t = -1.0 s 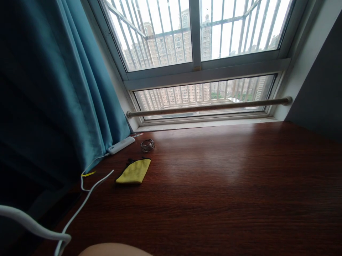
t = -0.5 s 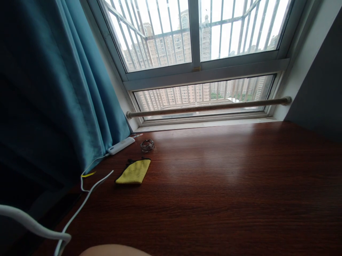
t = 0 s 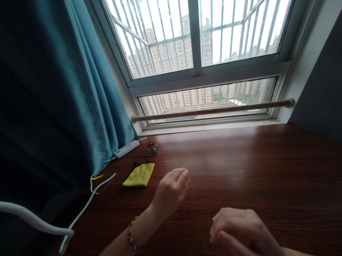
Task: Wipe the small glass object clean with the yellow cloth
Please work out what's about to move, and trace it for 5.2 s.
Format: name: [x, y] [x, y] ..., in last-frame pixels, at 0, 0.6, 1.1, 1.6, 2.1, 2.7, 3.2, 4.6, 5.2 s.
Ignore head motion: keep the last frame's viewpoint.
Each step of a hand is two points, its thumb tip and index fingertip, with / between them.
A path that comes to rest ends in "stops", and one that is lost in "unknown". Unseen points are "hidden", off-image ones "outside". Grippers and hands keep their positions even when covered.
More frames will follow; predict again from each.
yellow cloth with black trim: [139, 175] [154, 174] [195, 181] [220, 177] [228, 175] [226, 176] [225, 173] [223, 196] [221, 201]
small clear faceted glass: [152, 150] [152, 150] [152, 150] [152, 150] [152, 149] [175, 141] [213, 167] [224, 179] [223, 181]
left hand: [186, 182]/[188, 171] [168, 177]/[165, 178] [157, 148]/[157, 150] [147, 150]/[146, 155] [149, 150]/[149, 152] [171, 142]/[173, 143] [208, 167]/[206, 164] [226, 199]/[220, 169] [226, 202]/[219, 169]
right hand: [222, 235]/[216, 250] [233, 185]/[228, 190] [203, 199]/[197, 185] [223, 187]/[213, 182] [229, 185]/[219, 176] [231, 171]/[226, 174] [240, 161]/[226, 160] [223, 177]/[225, 177] [223, 180]/[225, 181]

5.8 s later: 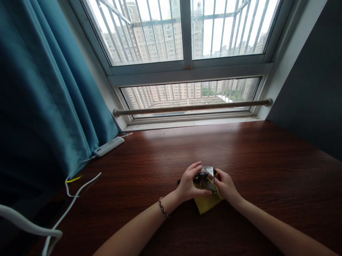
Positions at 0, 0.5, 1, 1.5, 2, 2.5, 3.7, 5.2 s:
left hand: [211, 197]/[205, 168] [211, 192]/[205, 164] [211, 202]/[207, 167] [209, 195]/[207, 165] [205, 186]/[208, 177] [211, 201]/[205, 165] [212, 205]/[204, 164] [209, 193]/[205, 168]

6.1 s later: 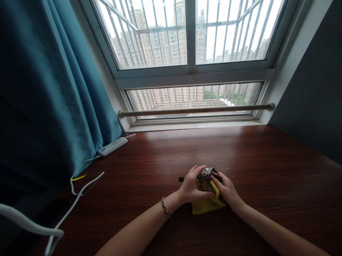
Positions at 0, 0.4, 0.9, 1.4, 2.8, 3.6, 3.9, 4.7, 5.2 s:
yellow cloth with black trim: [207, 202] [210, 204] [204, 195] [210, 200] [214, 200] [214, 206] stops
left hand: [214, 199]/[207, 167] [214, 202]/[209, 169] [203, 176]/[204, 166] [213, 193]/[209, 169] [217, 202]/[208, 168] [218, 207]/[210, 169] [214, 197]/[213, 178] [216, 198]/[210, 173] [217, 200]/[209, 169]

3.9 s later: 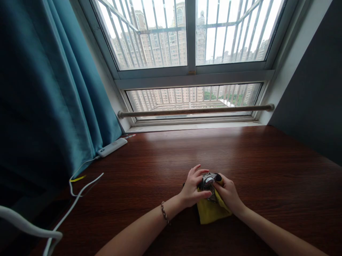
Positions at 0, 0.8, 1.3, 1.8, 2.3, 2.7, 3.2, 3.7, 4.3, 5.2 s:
yellow cloth with black trim: [213, 207] [213, 208] [214, 208] [211, 204] [214, 210] [214, 210] [218, 198] [218, 197] [212, 181] [212, 179]
small clear faceted glass: [209, 186] [209, 184] [212, 182] [211, 183] [212, 182] [211, 184] [207, 180] [206, 181] [203, 179] [203, 177]
left hand: [214, 198]/[213, 179] [216, 199]/[210, 175] [217, 201]/[209, 170] [213, 196]/[207, 169] [217, 201]/[209, 170] [217, 207]/[210, 169] [215, 198]/[205, 169] [214, 197]/[206, 172] [212, 194]/[204, 171] [212, 192]/[203, 170]
right hand: [212, 180]/[212, 183] [211, 179]/[211, 179] [213, 177]/[213, 177] [212, 180]/[211, 179] [212, 178]/[211, 179] [213, 178]/[212, 179] [226, 167]/[221, 175] [213, 175]/[224, 164] [212, 189]/[200, 184] [214, 182]/[209, 181]

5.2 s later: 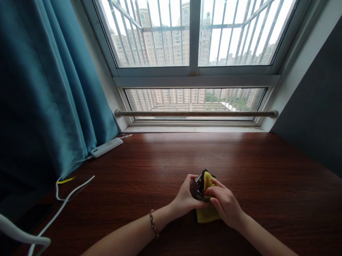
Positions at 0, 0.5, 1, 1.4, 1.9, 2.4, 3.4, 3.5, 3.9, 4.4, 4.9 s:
yellow cloth with black trim: [209, 193] [206, 192] [206, 198] [209, 197] [210, 194] [205, 189] [205, 195] [206, 195] [206, 190] [202, 195] [202, 191]
small clear faceted glass: [199, 188] [193, 179] [197, 184] [204, 203] [202, 192] [202, 202] [192, 185] [194, 188] [199, 206] [188, 196] [194, 212]
left hand: [208, 207]/[200, 180] [198, 184]/[194, 172] [189, 174]/[199, 180] [197, 182]/[211, 197] [204, 201]/[198, 174] [206, 207]/[207, 183] [186, 171]/[200, 179] [187, 171]/[201, 183] [197, 181]/[212, 200] [194, 179]/[211, 192] [199, 186]/[208, 213]
right hand: [211, 197]/[206, 195] [212, 193]/[204, 178] [212, 189]/[205, 176] [216, 201]/[203, 186] [219, 195]/[209, 183] [214, 217]/[202, 197] [213, 206]/[204, 186] [213, 203]/[205, 183] [213, 212]/[201, 190] [212, 231]/[198, 211] [212, 216]/[198, 199]

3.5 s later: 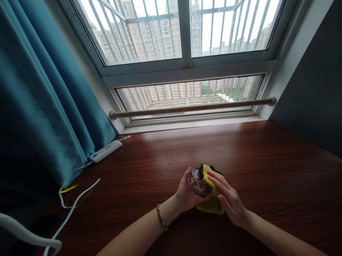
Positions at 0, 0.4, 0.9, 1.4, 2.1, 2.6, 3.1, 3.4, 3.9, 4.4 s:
yellow cloth with black trim: [213, 189] [212, 185] [209, 189] [208, 186] [208, 185] [213, 189] [209, 183] [213, 182] [212, 193] [208, 193]
small clear faceted glass: [199, 183] [206, 200] [194, 192] [202, 206] [200, 201] [199, 193] [204, 204] [203, 195] [192, 186] [191, 171]
left hand: [191, 168]/[206, 177] [201, 176]/[218, 193] [198, 175]/[217, 185] [204, 181]/[216, 206] [200, 179]/[215, 193] [197, 178]/[214, 186] [200, 178]/[217, 189] [199, 178]/[215, 195] [189, 172]/[203, 181] [182, 166]/[189, 164]
right hand: [219, 196]/[210, 178] [221, 205]/[207, 185] [222, 224]/[206, 206] [220, 209]/[205, 194] [215, 210]/[203, 189] [224, 209]/[211, 194] [213, 215]/[203, 189] [216, 202]/[208, 182] [217, 193]/[211, 184] [210, 194]/[212, 175]

